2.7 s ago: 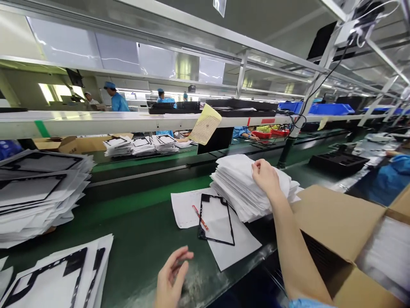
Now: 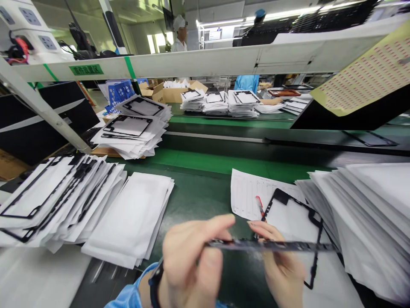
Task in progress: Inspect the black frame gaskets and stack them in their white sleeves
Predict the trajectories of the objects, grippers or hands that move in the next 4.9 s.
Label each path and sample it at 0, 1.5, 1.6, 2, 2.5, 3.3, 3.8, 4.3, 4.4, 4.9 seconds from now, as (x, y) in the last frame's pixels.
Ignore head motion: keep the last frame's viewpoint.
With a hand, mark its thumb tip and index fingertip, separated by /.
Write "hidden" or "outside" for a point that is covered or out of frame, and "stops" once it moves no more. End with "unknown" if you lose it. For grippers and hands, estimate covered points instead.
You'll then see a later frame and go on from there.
black frame gasket: (269, 246) (233, 255) (230, 251) (217, 238) (213, 246) (201, 242) (190, 247) (202, 233) (213, 218) (244, 210)
left hand: (207, 236)/(225, 211) (261, 277)/(237, 243) (260, 278)/(227, 241) (140, 213)/(152, 206) (121, 225)/(140, 206) (126, 218)/(136, 212) (119, 219)/(123, 216) unknown
right hand: (259, 238)/(250, 232) (280, 270)/(260, 249) (281, 267)/(263, 249) (307, 288)/(306, 281) outside/(297, 295) outside/(258, 283) outside/(261, 288) (283, 267)/(251, 268) (286, 229)/(264, 236) (357, 293)/(307, 230)

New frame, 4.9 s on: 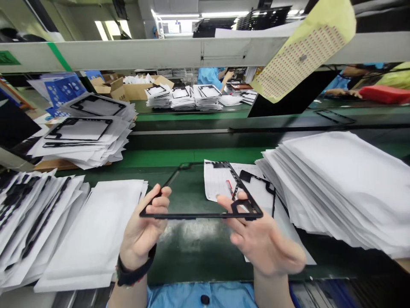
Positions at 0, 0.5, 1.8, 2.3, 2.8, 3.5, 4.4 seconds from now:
black frame gasket: (202, 192) (214, 196) (187, 211) (182, 214) (185, 219) (167, 217) (148, 230)
left hand: (159, 191)/(161, 192) (157, 208)/(160, 194) (134, 221)/(140, 214) (133, 231)/(140, 225) (130, 240)/(133, 236) (148, 228)/(147, 225) (150, 199)/(157, 211)
right hand: (275, 233)/(245, 196) (301, 241)/(256, 191) (259, 200)/(259, 204) (251, 195)/(252, 204) (255, 198)/(255, 210) (240, 200)/(236, 215) (215, 216)/(209, 207)

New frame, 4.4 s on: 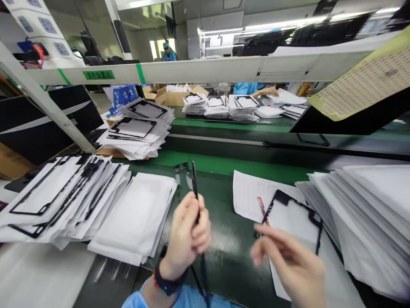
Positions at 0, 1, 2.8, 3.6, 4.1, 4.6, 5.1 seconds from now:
black frame gasket: (195, 227) (226, 202) (135, 212) (135, 212) hidden hidden hidden
white foam sleeve: (384, 192) (384, 192) (234, 193) (159, 220) (136, 218) stops
black frame gasket: hidden hidden hidden (292, 225) (250, 236) (284, 252) (273, 259)
left hand: (199, 198)/(202, 211) (198, 183)/(202, 178) (208, 225)/(206, 205) (145, 209)/(142, 205) (152, 197)/(145, 180) (230, 276)/(253, 234) (244, 286)/(254, 244)
right hand: (256, 233)/(251, 222) (254, 211)/(244, 199) (243, 216)/(238, 217) (282, 222)/(274, 217) (275, 235)/(271, 229) (272, 241)/(267, 240) (266, 241)/(260, 237)

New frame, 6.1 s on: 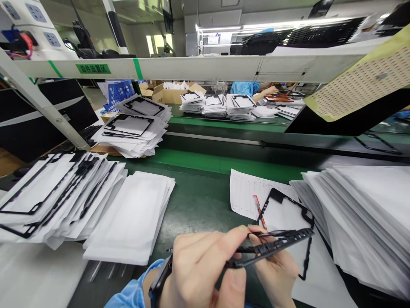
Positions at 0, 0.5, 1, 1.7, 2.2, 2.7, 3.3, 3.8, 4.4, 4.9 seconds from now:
black frame gasket: (256, 244) (252, 227) (267, 262) (258, 241) (240, 248) (232, 247) (232, 206) (282, 207) hidden hidden
left hand: (238, 268)/(249, 231) (196, 205)/(203, 177) (248, 272)/(233, 251) (192, 231)/(187, 230) (124, 214)/(160, 215) (132, 204)/(161, 210) (190, 183)/(166, 166) (190, 194)/(192, 194) (199, 206)/(195, 204) (235, 218)/(224, 216)
right hand: (252, 234)/(246, 230) (281, 240)/(276, 229) (290, 264)/(269, 259) (289, 246)/(285, 246) (318, 291)/(329, 283) outside/(305, 295) (280, 210)/(271, 228) (333, 233)/(313, 206) (403, 288)/(326, 222) (309, 233)/(297, 227)

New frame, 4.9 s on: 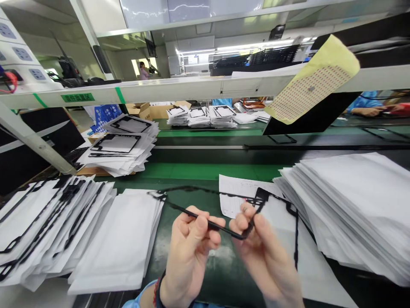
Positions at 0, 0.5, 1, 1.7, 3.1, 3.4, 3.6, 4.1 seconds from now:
black frame gasket: (215, 210) (208, 216) (207, 216) (205, 209) (140, 209) stops
white foam sleeve: (359, 188) (359, 188) (359, 188) (359, 188) outside outside (267, 212) (188, 239)
left hand: (204, 215)/(199, 216) (174, 226)/(175, 220) (152, 222)/(157, 218) (180, 188)/(190, 190) unknown
right hand: (259, 217)/(251, 214) (273, 225)/(270, 230) (277, 219)/(276, 225) (238, 221)/(228, 214) outside (373, 209)/(368, 211) (256, 221)/(250, 224) (225, 233)/(210, 231)

